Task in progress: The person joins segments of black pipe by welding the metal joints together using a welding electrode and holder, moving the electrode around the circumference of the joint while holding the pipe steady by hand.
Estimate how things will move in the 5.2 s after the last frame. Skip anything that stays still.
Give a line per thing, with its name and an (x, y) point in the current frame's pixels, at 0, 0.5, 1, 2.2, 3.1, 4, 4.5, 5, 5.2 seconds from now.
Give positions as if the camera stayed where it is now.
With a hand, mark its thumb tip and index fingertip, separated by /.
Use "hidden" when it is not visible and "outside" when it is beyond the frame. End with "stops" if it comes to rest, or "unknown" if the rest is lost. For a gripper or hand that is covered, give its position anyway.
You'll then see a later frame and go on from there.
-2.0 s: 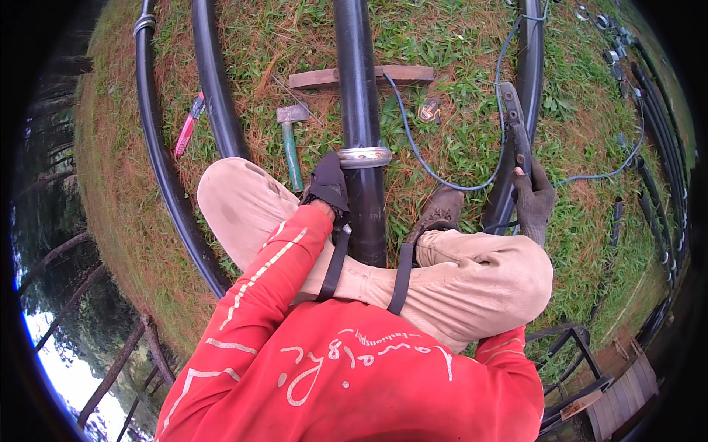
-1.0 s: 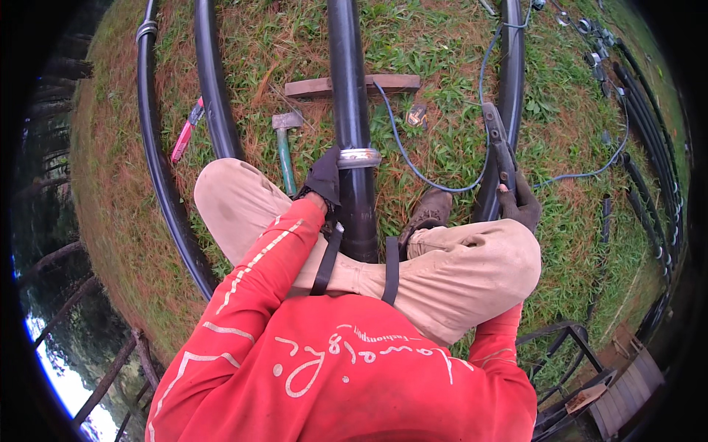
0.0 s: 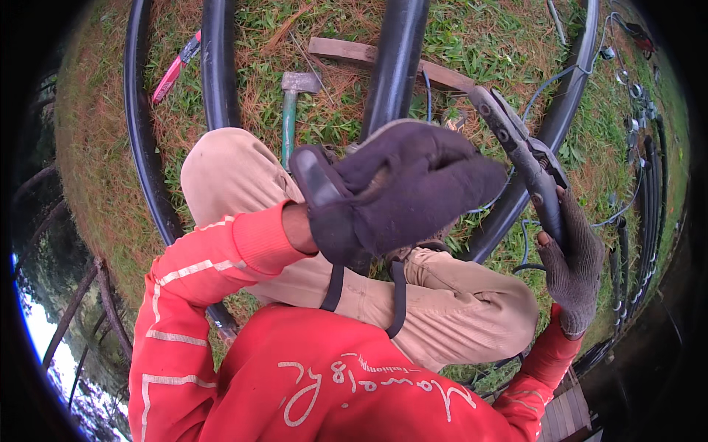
black welding electrode holder: (529, 164) (417, 133) (410, 135) (407, 121) (409, 142) (405, 132) (410, 144) stops
left hand: (475, 176)/(470, 177) (479, 237)/(473, 178) (463, 241)/(457, 187) unknown
right hand: (545, 234)/(562, 187) (474, 174)/(460, 129) (465, 167)/(446, 128) (462, 159)/(443, 116) (464, 175)/(447, 139) (466, 173)/(438, 126) (471, 180)/(446, 138) stops

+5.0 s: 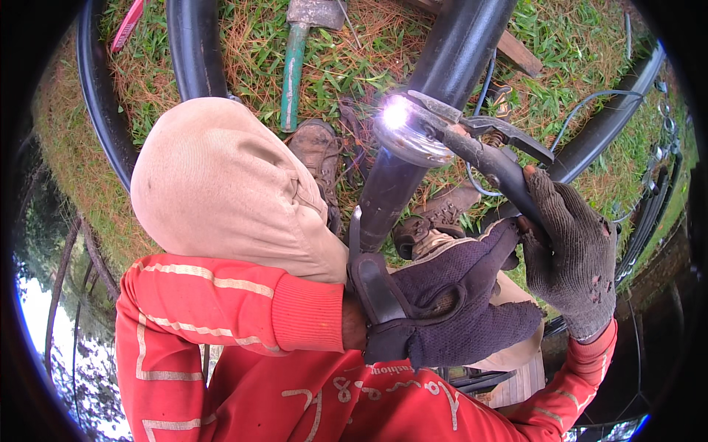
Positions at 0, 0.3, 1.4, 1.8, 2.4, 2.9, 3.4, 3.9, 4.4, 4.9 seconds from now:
black welding electrode holder: (479, 154) (478, 153) (479, 153) (484, 138) (476, 150) (476, 153) (480, 152) (484, 138) (483, 156) (479, 160)
right hand: (537, 227)/(531, 169) (536, 225)/(528, 168) (533, 222)/(529, 169) (534, 218)/(536, 162) (527, 222)/(528, 169) (528, 223)/(528, 171) (528, 227)/(530, 171) (535, 217)/(536, 164) (527, 234)/(536, 182) (523, 234)/(530, 183)

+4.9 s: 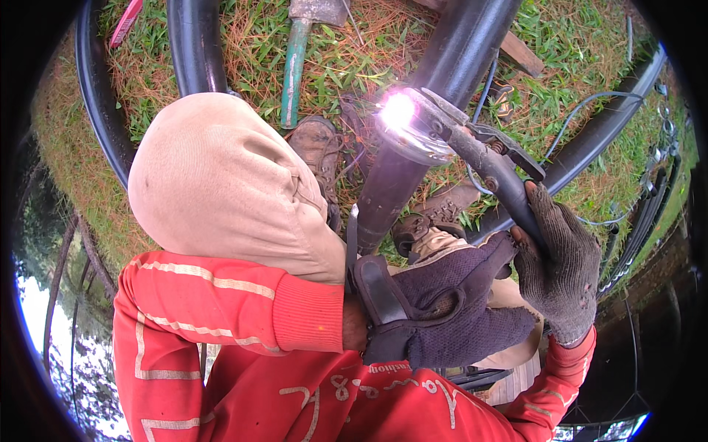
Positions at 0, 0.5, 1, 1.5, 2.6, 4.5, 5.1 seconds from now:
black welding electrode holder: (482, 158) (488, 154) (485, 159) (479, 162) (481, 160) (587, 186) (557, 215)
right hand: (525, 233)/(532, 183) (528, 232)/(538, 182) (525, 236)/(536, 187) (522, 235)/(530, 185) (529, 236)/(534, 187) (569, 292)/(601, 259) (550, 296)/(571, 261)

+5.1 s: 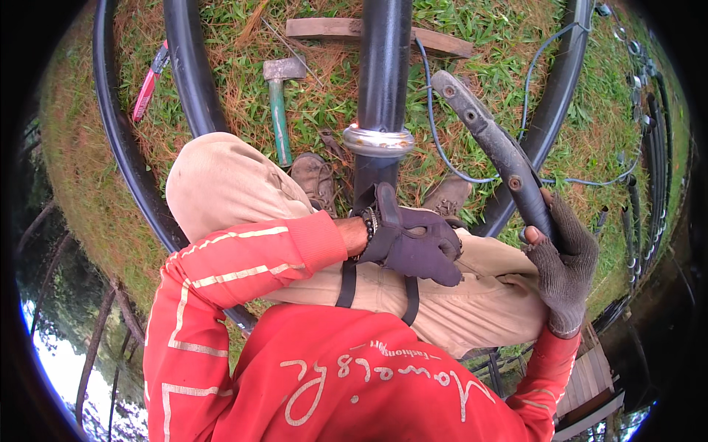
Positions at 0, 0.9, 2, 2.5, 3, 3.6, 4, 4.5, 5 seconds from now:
black welding electrode holder: (503, 152) (448, 182) (445, 185) (458, 176) (449, 184) stops
left hand: (450, 281)/(449, 260) (487, 227)/(472, 266) (476, 233)/(466, 267) (488, 237)/(489, 240) (479, 247)/(482, 248) (472, 239)/(477, 254) (484, 246)/(483, 253) (487, 236)/(484, 255) (488, 234)/(484, 253)
right hand: (531, 229)/(543, 190) (470, 264)/(486, 219) (469, 266)/(482, 218) (482, 257)/(496, 214) (475, 264)/(485, 223) stops

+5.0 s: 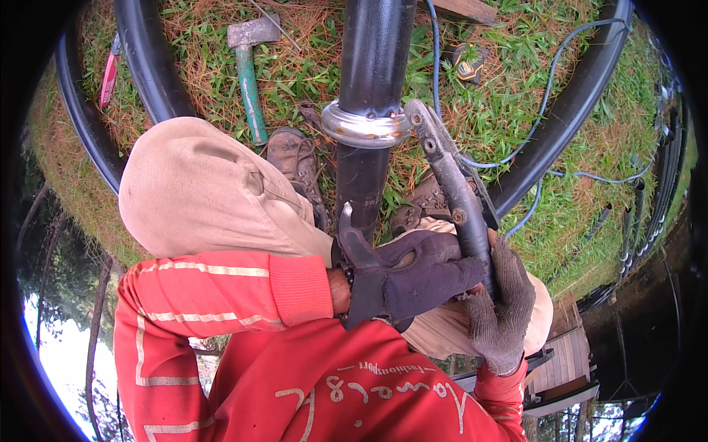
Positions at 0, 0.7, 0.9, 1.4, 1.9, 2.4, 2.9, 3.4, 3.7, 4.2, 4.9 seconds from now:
black welding electrode holder: (452, 186) (453, 169) (435, 157) (426, 164) (424, 163) (434, 156) (425, 163) (422, 163) (421, 163) (415, 163) (524, 124)
left hand: (490, 270)/(481, 279) (505, 267)/(505, 273) (486, 243)/(481, 264) (474, 241)/(468, 263) (477, 257)/(460, 264) (481, 243)/(478, 268) (474, 266)/(471, 263) (470, 262)/(474, 264) (470, 258)/(476, 264) (472, 253)/(470, 268) (479, 293)/(473, 273)
right hand: (470, 285)/(492, 235) (489, 283)/(514, 224) (479, 270)/(495, 209) (476, 270)/(483, 207) (475, 270)/(480, 205) (478, 270)/(490, 208) (476, 269)/(484, 206) (474, 270)/(482, 205) (475, 269)/(481, 204) (473, 268)/(477, 199) (547, 256)/(579, 202)

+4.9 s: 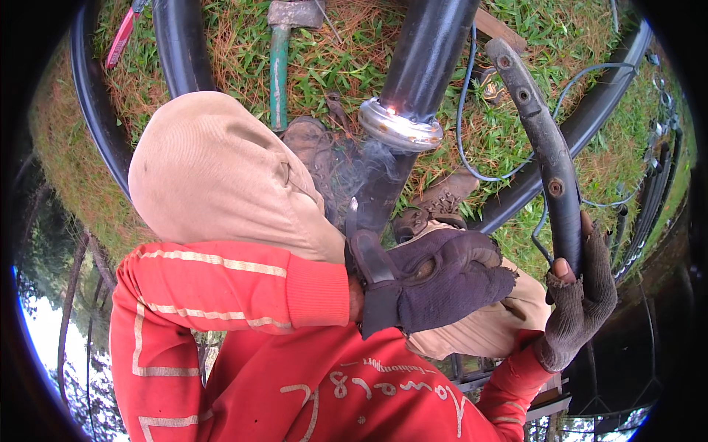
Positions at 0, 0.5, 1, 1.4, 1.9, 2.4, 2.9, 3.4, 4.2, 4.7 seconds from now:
black welding electrode holder: (549, 149) (547, 152) (544, 152) (543, 153) (505, 177) (477, 188) (484, 188) (540, 221) (589, 203) (549, 174)
left hand: (500, 293)/(490, 276) (496, 292)/(487, 270) (500, 292)/(492, 271) (487, 306)/(499, 283) (496, 303)/(486, 263) (484, 280)/(502, 254) (487, 290)/(494, 260) (581, 290)/(579, 268) unknown
right hand: (558, 262)/(585, 221) (556, 261)/(583, 225) (556, 261)/(580, 223) (555, 259)/(579, 222) (536, 269)/(550, 227) (518, 280)/(519, 238) (527, 275)/(526, 237) (537, 312)/(603, 283) (570, 248)/(603, 220) (540, 216)/(568, 184)

